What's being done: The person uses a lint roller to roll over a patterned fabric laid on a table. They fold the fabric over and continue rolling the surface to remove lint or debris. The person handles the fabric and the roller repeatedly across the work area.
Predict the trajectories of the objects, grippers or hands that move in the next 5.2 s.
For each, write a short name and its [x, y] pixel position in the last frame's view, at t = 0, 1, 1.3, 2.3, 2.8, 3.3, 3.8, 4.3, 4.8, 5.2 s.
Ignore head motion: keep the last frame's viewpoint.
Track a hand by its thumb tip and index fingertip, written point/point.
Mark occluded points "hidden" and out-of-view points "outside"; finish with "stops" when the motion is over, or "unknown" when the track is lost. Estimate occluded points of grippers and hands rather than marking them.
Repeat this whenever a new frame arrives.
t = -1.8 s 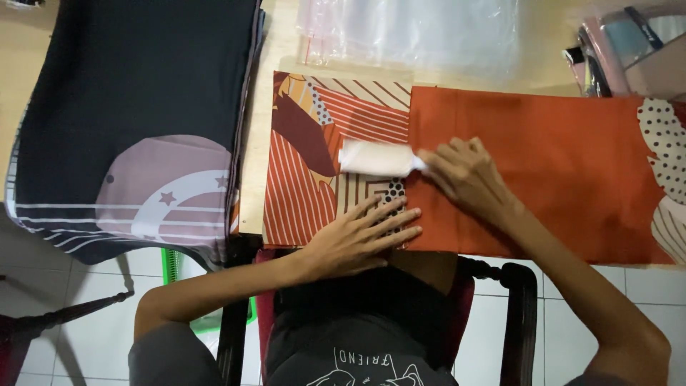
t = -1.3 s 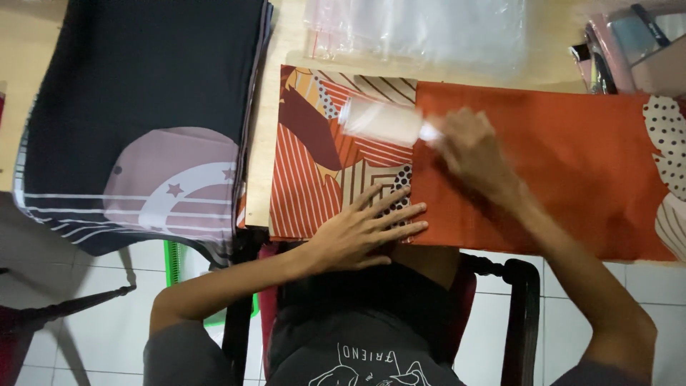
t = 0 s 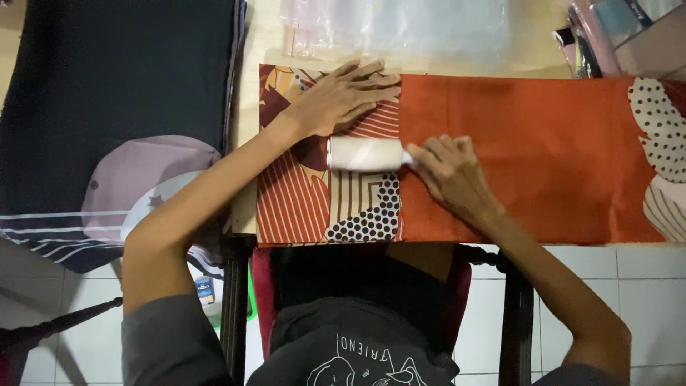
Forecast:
white lint roller: [377, 154] [385, 227] [416, 225] [379, 46] [347, 91] [407, 70] [287, 126] [289, 68] [310, 127] [315, 133]
left hand: [370, 111]/[402, 90] [383, 120]/[401, 88] [385, 137]/[419, 103] [397, 220]/[426, 185] [330, 131]/[312, 82] [330, 147]/[322, 89] [329, 253]/[341, 210] [290, 240]/[304, 204] [273, 230]/[272, 233] [272, 257]/[272, 240]
right hand: [413, 164]/[411, 150] [421, 230]/[416, 215] [458, 225]/[453, 226] [412, 80]/[415, 45] [362, 146]/[359, 145] [433, 133]/[417, 130] [331, 130]/[320, 117] [331, 97]/[323, 76] [349, 149]/[345, 131] [355, 151]/[351, 135]

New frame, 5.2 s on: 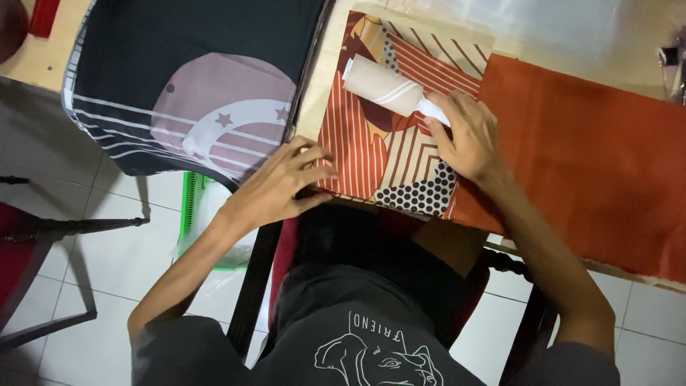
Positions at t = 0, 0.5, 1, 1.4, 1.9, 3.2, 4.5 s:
white lint roller: [393, 90] [377, 97] [385, 17] [384, 15] [373, 82] [505, 193] [489, 207]
left hand: [330, 197]/[335, 181] [370, 205]/[392, 171] [367, 205]/[393, 170] [366, 214]/[396, 171] outside/[392, 24] [448, 175]/[484, 101] [452, 176]/[488, 103]
right hand: [429, 118]/[429, 101] [414, 112]/[406, 91] [424, 47]/[423, 21] [421, 41]/[418, 18] [414, 98]/[412, 78] [491, 246]/[480, 237] [481, 258]/[468, 252]

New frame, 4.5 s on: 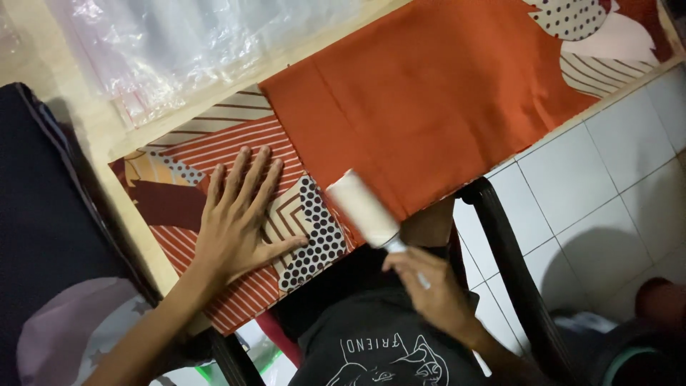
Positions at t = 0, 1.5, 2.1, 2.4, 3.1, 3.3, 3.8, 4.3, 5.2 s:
white lint roller: [371, 217] [343, 180] [296, 125] [323, 89] [300, 104] [386, 55] [288, 123] [358, 60] [308, 91]
left hand: [308, 245]/[279, 160] [266, 214]/[227, 137] [265, 205]/[228, 140] stops
right hand: [398, 267]/[385, 271] [368, 227]/[357, 225] [325, 179]/[314, 179] [350, 136]/[338, 135] [329, 152]/[318, 154] [392, 105]/[383, 101] [321, 171]/[309, 171] [367, 116]/[359, 117] [331, 144]/[324, 142]

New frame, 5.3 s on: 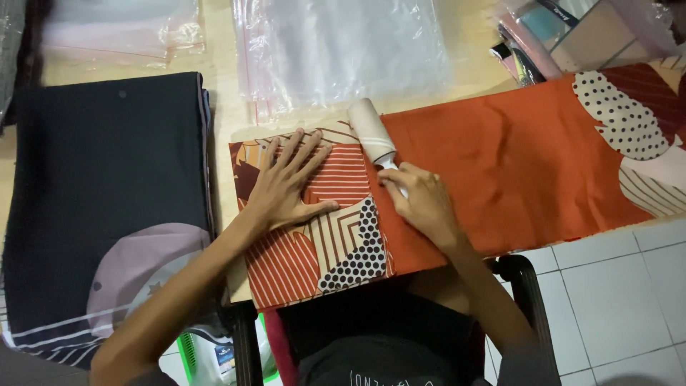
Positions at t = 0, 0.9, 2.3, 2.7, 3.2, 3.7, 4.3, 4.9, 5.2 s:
white lint roller: [376, 139] [411, 155] [414, 199] [472, 197] [523, 210] [445, 234] [424, 251] [529, 203] [439, 125]
left hand: [338, 209]/[331, 147] [339, 208]/[333, 148] [343, 208]/[336, 147] [342, 209]/[335, 147] [339, 210]/[333, 147] [341, 207]/[337, 141] [342, 206]/[339, 143] [340, 211]/[330, 145] [297, 245]/[276, 199]
right hand: [387, 182]/[378, 180] [416, 199]/[406, 198] [421, 247]/[415, 243] [460, 242]/[454, 250] [512, 255]/[500, 248] [458, 283]/[446, 278] [434, 300]/[425, 298] [508, 261]/[499, 253] [438, 177]/[477, 152]

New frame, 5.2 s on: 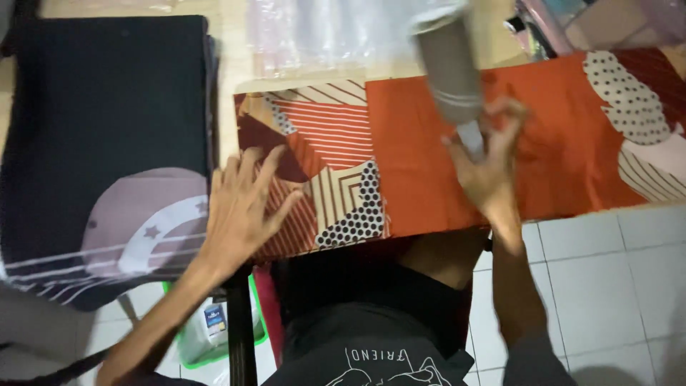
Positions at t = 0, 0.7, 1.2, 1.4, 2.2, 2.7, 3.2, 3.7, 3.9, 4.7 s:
white lint roller: [453, 80] [197, 118] [185, 99] [176, 86] [397, 28] [400, 109] [551, 91] [560, 137] [583, 137] [464, 192]
left hand: [301, 195]/[282, 148] [259, 225]/[236, 196] [257, 227]/[234, 198] [256, 224]/[239, 206] [365, 185]/[355, 138] [368, 123]/[360, 99] [370, 121]/[359, 98] [368, 126]/[360, 100] [370, 126]/[360, 101] [395, 164]/[395, 111]
right hand: [447, 136]/[489, 110] [244, 98]/[237, 102] [236, 100]/[229, 100] [230, 89]/[226, 89] [402, 59]/[428, 27] [407, 155]/[402, 154] [535, 132]/[523, 139] [546, 174]/[536, 173] [558, 178]/[548, 177] [467, 236]/[454, 237]

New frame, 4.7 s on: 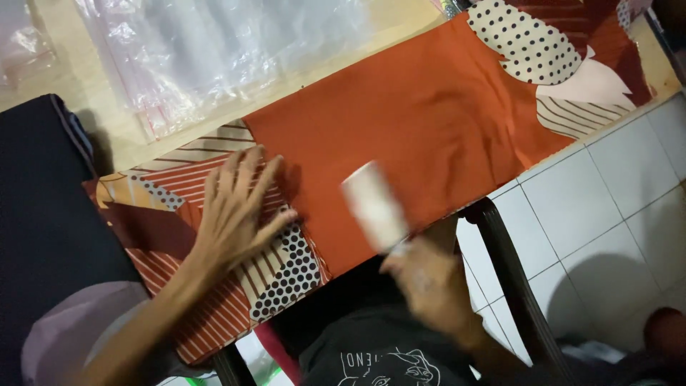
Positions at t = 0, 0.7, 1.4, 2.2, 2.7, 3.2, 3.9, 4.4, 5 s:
white lint roller: [381, 217] [471, 193] [470, 177] [427, 146] [466, 124] [356, 144] [232, 199] [105, 119] outside
orange patterned fabric: [373, 160] [373, 160] [373, 160] [373, 160] [373, 160] [373, 160] [373, 160] [373, 160] [358, 166]
left hand: [296, 215]/[276, 153] [302, 228]/[290, 162] [304, 226]/[286, 160] [303, 227]/[279, 157] [305, 230]/[278, 159] [279, 203]/[249, 141] [317, 309]/[306, 253] [242, 319]/[201, 273] [133, 337]/[124, 357]
right hand: [396, 266]/[384, 270] [474, 245]/[463, 247] [466, 229]/[451, 232] [432, 198]/[418, 196] [463, 166]/[453, 167] [374, 191]/[363, 187] [272, 195]/[266, 177] [162, 146]/[156, 125] [60, 199]/[50, 188]

